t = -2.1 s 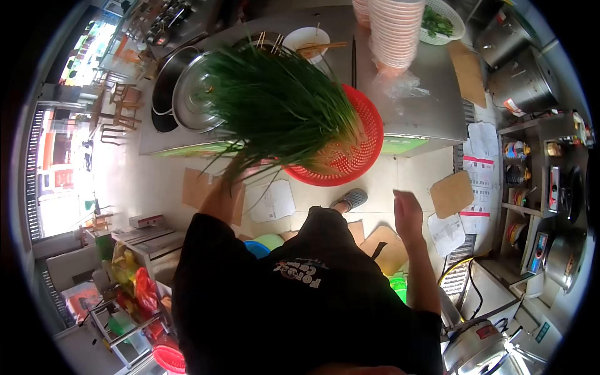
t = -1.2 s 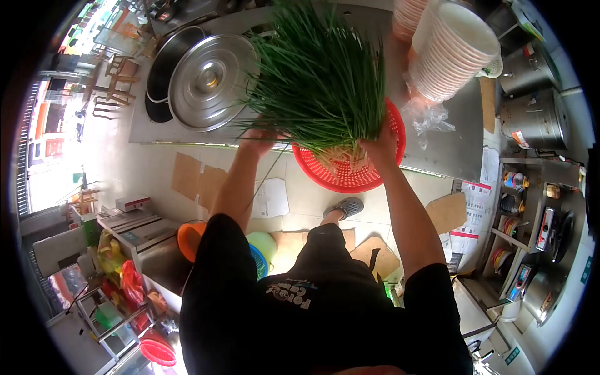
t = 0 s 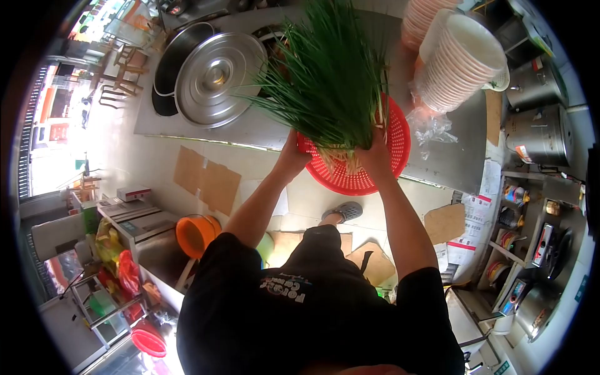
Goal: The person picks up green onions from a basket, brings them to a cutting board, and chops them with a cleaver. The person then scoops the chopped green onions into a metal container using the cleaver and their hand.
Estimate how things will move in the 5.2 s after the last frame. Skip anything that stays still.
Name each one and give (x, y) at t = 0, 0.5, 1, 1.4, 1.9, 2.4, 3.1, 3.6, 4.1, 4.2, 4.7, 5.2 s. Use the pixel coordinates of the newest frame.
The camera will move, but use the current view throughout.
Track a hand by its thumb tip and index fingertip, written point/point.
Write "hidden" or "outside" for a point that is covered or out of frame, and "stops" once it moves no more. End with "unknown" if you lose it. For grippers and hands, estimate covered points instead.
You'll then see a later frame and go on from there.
red plastic basket: (355, 145) (354, 145) (354, 145) (354, 145) (354, 145) (354, 145) (369, 147) (372, 151) (372, 151) (372, 151) (377, 155) (380, 158)
bunch of green onions with thick white stems: (323, 92) (323, 92) (327, 96) (330, 97) (334, 99) (336, 102) (337, 108) (338, 107) (342, 108) (342, 107) (308, 108) (294, 112)
bunch of thin green onions with tan roots: (361, 82) (374, 93) stops
left hand: (312, 155)/(306, 121) (310, 155)/(307, 122) (338, 155)/(335, 138) (341, 143)/(333, 129) (348, 146)/(341, 129) (368, 162)/(360, 131) (363, 150)/(361, 130) (365, 149)/(364, 127) (368, 152)/(366, 133) (368, 150)/(365, 133) (342, 147)/(346, 130) (315, 152)/(332, 142)
right hand: (353, 147)/(367, 121) (348, 144)/(365, 121) (362, 139)/(383, 112) (367, 136)/(374, 113) (355, 146)/(369, 121) (347, 164)/(361, 130) (413, 165)/(419, 159) (391, 147)/(397, 135) (373, 158)/(370, 145) (376, 159)/(374, 145) (393, 182)/(396, 167) (387, 180)/(395, 166)

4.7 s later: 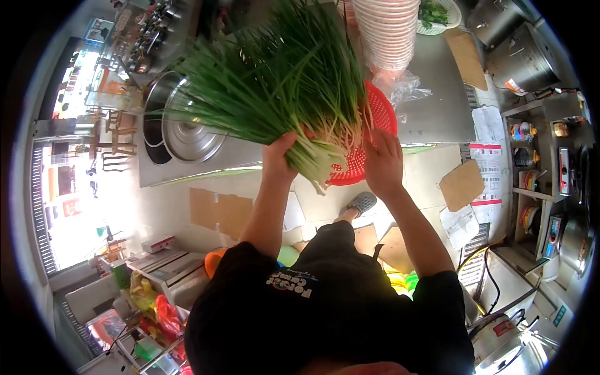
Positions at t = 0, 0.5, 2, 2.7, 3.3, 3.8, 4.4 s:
red plastic basket: (342, 132) (343, 134) (344, 132) (375, 144) (375, 144) hidden hidden
bunch of green onions with thick white stems: (253, 112) (229, 119) (157, 163) (278, 166) (507, 277) outside outside
steel cleaver: hidden hidden hidden hidden outside (405, 365) (333, 370)
left hand: (295, 135)/(296, 119) (258, 145)/(275, 132) (196, 198)/(199, 151) (312, 228)/(344, 186) (469, 295)/(474, 293) outside (402, 361)/outside
right hand: (369, 153)/(366, 137) (362, 152)/(365, 136) (369, 168)/(378, 150) (373, 187)/(382, 164) (419, 309)/(429, 307) (374, 364)/(382, 373) (312, 357)/(312, 353)

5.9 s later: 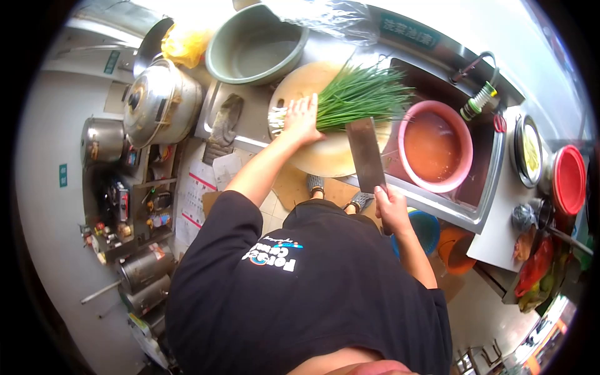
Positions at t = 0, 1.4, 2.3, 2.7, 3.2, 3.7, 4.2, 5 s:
bunch of green onions with thick white stems: (337, 105) (334, 107) (333, 107) (334, 108) (338, 119) (347, 115) (337, 122) (311, 134)
steel cleaver: (367, 161) (314, 120) (312, 110) (314, 101) (329, 84) (368, 67) (372, 115) (345, 148)
left hand: (322, 135)/(312, 93) (311, 130)/(304, 111) (306, 127)/(304, 115) (304, 134)/(301, 123) (315, 151)/(306, 144) (338, 129)/(338, 135) (325, 95)/(326, 99) (328, 113)/(303, 82)
right hand: (376, 189)/(375, 195) (328, 147)/(332, 150) (321, 133)/(327, 139) (325, 127)/(329, 132) (361, 80)/(362, 82) (380, 62)/(380, 65) (389, 120)/(398, 127) (349, 165)/(350, 176)

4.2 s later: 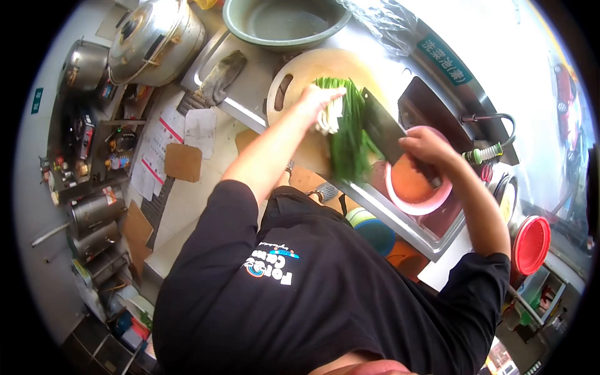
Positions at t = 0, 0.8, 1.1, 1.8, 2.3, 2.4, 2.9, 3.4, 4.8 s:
bunch of green onions with thick white stems: (345, 122) (311, 122) (322, 108) (315, 104) (313, 104) (312, 102) (314, 100) (312, 104) (312, 109)
steel cleaver: (388, 131) (348, 155) (328, 148) (375, 116) (364, 119) (365, 119) (369, 127) stops
left hand: (344, 91)/(342, 94) (338, 108)/(322, 65) (340, 114)/(339, 71) (337, 116)/(340, 70) (337, 120)/(332, 72) (336, 126)/(334, 78) (329, 112)/(328, 76) (330, 115)/(336, 84) (333, 119)/(331, 83)
right hand: (402, 143)/(407, 152) (347, 173)/(343, 184) (332, 163)/(327, 170) (374, 149)/(377, 154) (368, 152)/(370, 158) (366, 152)/(368, 158) (369, 156)/(368, 163) (370, 157)/(369, 163) (370, 154)/(370, 158)

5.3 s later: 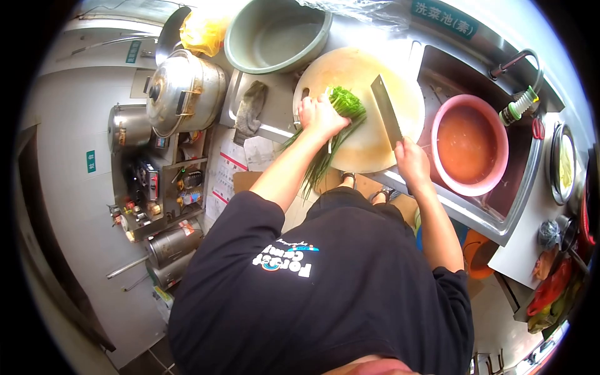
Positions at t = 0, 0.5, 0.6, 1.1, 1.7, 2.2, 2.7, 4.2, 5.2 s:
steel cleaver: (387, 114) (387, 114) (387, 114) (389, 115) (378, 112) (369, 101) (371, 101) (370, 101) (368, 97)
left hand: (346, 121)/(322, 97) (354, 126)/(329, 100) (360, 133)/(337, 96) (352, 125)/(346, 97) (357, 125)/(351, 103) (357, 125)/(350, 103) (357, 125)/(351, 102) (357, 124)/(348, 104) (356, 120)/(344, 101)
right hand: (398, 143)/(402, 145) (398, 143)/(401, 145) (397, 143)/(401, 146) (398, 143)/(401, 146) (393, 150)/(396, 151) (384, 130)/(388, 132) (396, 134)/(399, 137) (394, 134)/(396, 138) (384, 128)/(388, 133)

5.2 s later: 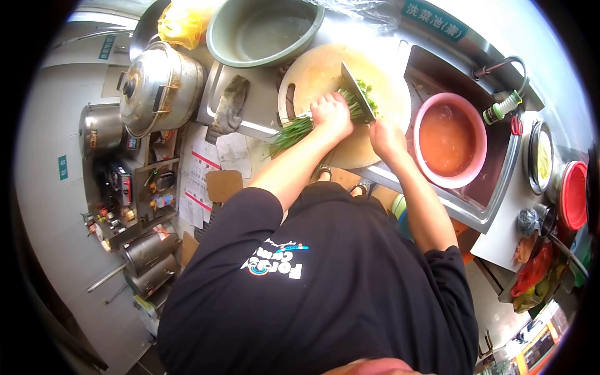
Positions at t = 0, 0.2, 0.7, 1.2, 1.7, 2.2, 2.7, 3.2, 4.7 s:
steel cleaver: (359, 94) (367, 103) (353, 94) (364, 115) (356, 94) (342, 87) (341, 89) (358, 105) (350, 97)
right hand: (374, 125)/(377, 130) (382, 140)/(386, 145) (368, 126)/(371, 130) (378, 148)/(383, 152) (373, 126)/(378, 130) (365, 114)/(369, 119) (370, 117)/(371, 120) (379, 138)/(385, 143) (369, 132)/(372, 137)

